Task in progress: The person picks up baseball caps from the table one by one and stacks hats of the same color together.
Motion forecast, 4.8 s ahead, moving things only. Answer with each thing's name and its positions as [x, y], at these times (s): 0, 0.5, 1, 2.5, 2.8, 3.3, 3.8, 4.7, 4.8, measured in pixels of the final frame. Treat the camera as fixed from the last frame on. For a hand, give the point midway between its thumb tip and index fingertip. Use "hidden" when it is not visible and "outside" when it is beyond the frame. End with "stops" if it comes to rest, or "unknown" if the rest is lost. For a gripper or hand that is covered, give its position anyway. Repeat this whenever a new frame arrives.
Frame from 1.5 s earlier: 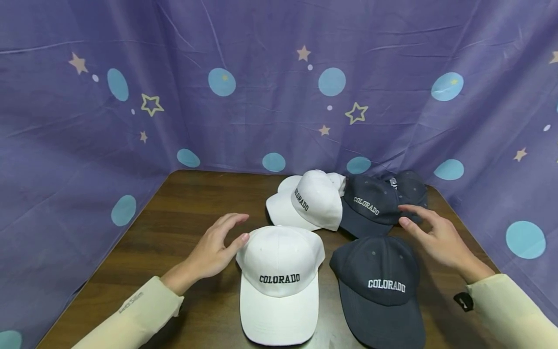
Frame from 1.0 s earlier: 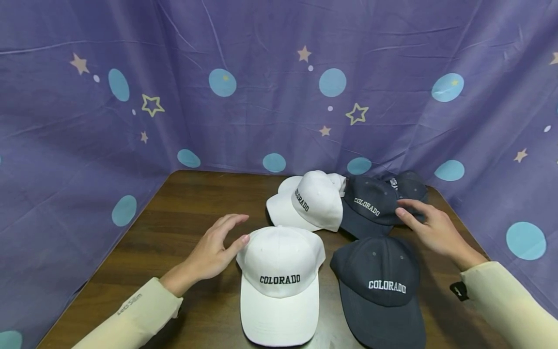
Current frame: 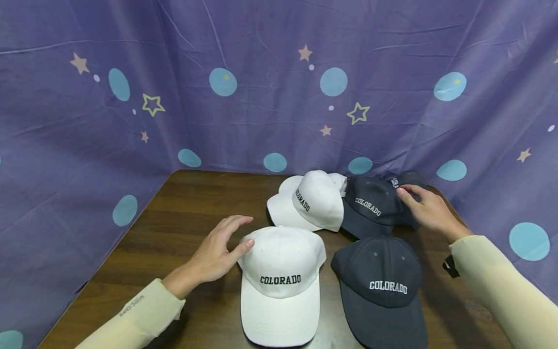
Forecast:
dark navy Colorado cap: [371, 206] [371, 206] [371, 206] hidden [377, 207] [386, 203] [393, 199] [402, 191] [401, 191]

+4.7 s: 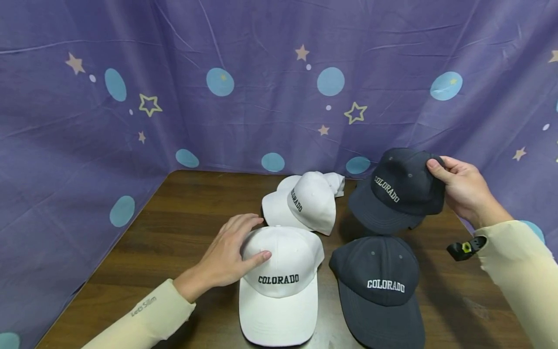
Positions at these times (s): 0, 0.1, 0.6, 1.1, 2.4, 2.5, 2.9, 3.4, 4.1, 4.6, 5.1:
dark navy Colorado cap: [398, 190] [398, 190] [391, 202] [386, 221] [389, 254] [389, 257] [390, 268] [386, 280] [383, 284] stops
left hand: [261, 237] [261, 237] [271, 237] [287, 238] [309, 234] [309, 234] [312, 233] stops
right hand: [418, 163] [419, 163] [415, 172] [411, 189] [411, 219] [411, 222] [412, 236] [405, 246] [403, 249] [407, 258] [403, 259]

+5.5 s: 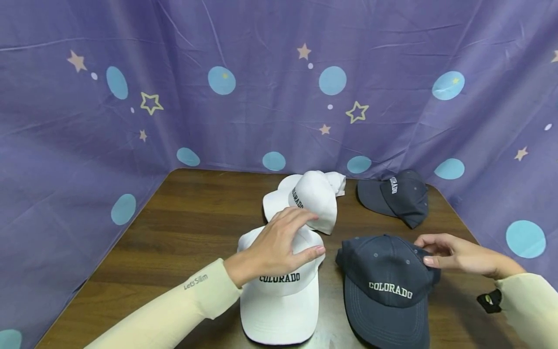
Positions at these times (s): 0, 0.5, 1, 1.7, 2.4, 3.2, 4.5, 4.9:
left hand: [315, 233] [316, 234] [313, 233] [300, 227] [281, 199] [304, 186] [303, 191] [292, 193]
right hand: [414, 260] [413, 271] [401, 259] [406, 230] [409, 225] [411, 227] stops

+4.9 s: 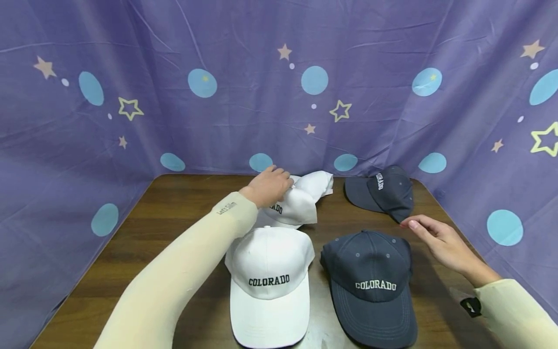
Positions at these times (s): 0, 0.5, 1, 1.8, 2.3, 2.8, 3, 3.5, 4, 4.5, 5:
white Colorado cap: [286, 207] [272, 207] [266, 207] [251, 183] [250, 176] [260, 195] [263, 205] [266, 229] [267, 239] [264, 263] [268, 281]
left hand: [280, 194] [268, 194] [264, 190] [246, 163] [245, 150] [260, 166] [264, 175] [271, 200] [273, 210] [273, 231] [275, 245]

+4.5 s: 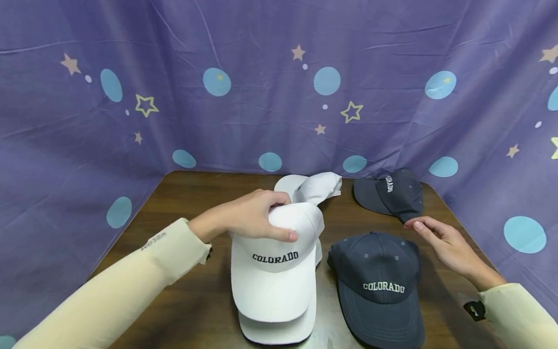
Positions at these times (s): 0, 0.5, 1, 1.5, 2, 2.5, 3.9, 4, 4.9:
white Colorado cap: [275, 259] [277, 277] stops
left hand: [283, 228] [284, 242] [278, 243] [279, 243] [281, 242] [273, 235] [236, 230] [234, 230] [231, 231]
right hand: [403, 225] [400, 227] [398, 227] [396, 227] [396, 224] [398, 219] [410, 188] stops

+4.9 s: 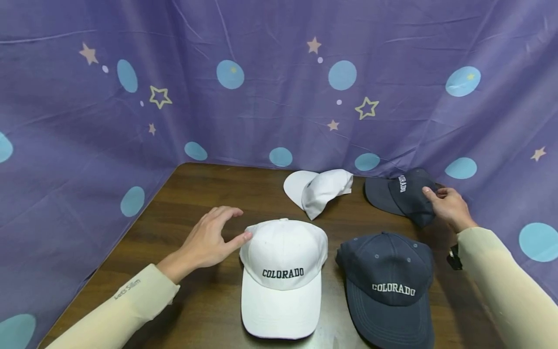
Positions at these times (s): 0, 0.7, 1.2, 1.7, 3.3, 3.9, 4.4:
dark navy Colorado cap: [404, 194] [402, 193] [398, 196] [404, 194] [411, 187] [399, 219] [397, 248]
right hand: [429, 189] [422, 191] [418, 196] [422, 180] [439, 159] [416, 180] [412, 208]

